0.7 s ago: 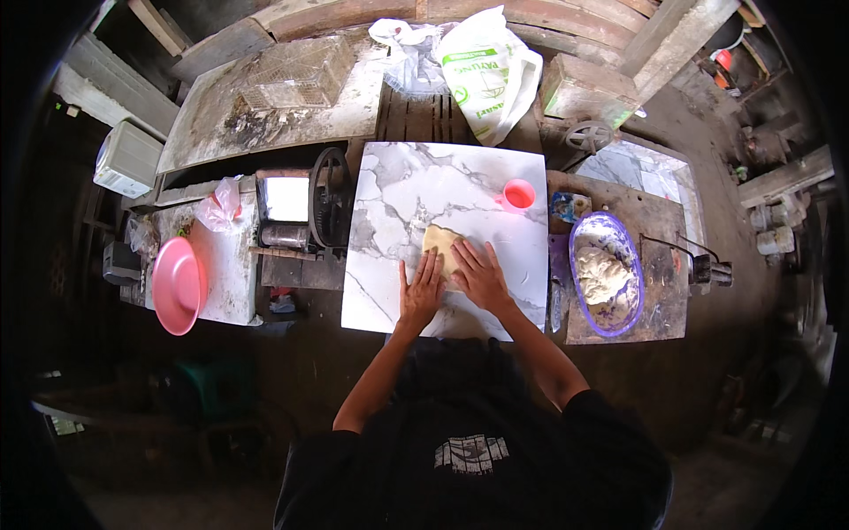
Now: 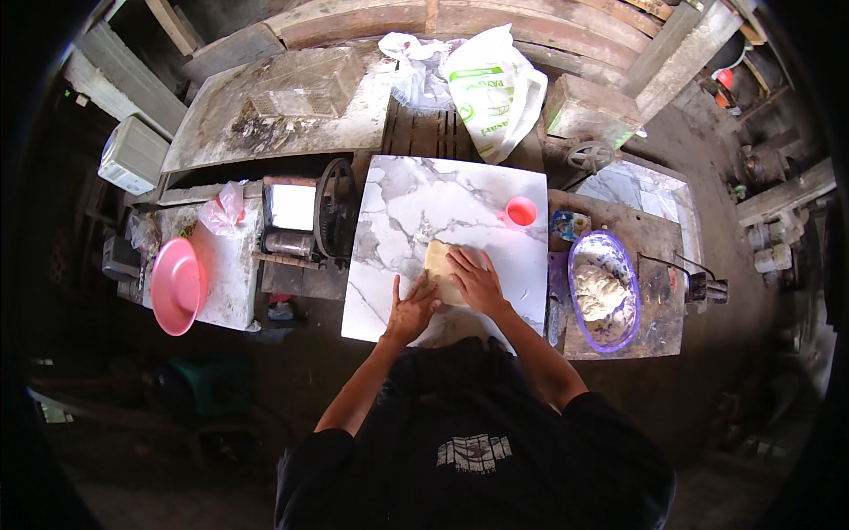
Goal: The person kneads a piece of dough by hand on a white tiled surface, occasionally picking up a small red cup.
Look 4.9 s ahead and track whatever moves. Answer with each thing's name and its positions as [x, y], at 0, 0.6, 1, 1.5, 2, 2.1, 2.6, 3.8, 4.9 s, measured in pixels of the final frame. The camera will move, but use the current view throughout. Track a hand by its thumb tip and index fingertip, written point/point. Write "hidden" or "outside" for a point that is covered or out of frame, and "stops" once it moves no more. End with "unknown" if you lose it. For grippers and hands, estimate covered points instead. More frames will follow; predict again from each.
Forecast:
flattened piece of pale dough: [448, 273] [449, 283] [446, 277] [446, 271] [448, 278] [453, 278] [463, 289] [446, 287] [411, 260]
left hand: [437, 309]/[436, 285] [438, 284]/[429, 258] [432, 291]/[422, 268] [434, 291]/[430, 267] [450, 311]/[444, 277] [453, 313]/[447, 279] [457, 300]/[460, 277] [450, 320]/[449, 291] [466, 313]/[469, 294]
right hand: [451, 283]/[450, 260] [440, 275]/[439, 252] [436, 277]/[438, 252] [442, 277]/[446, 251] [457, 295]/[468, 270] [460, 297]/[472, 273] [450, 328]/[459, 304] [453, 310]/[460, 286] [502, 311]/[521, 288]

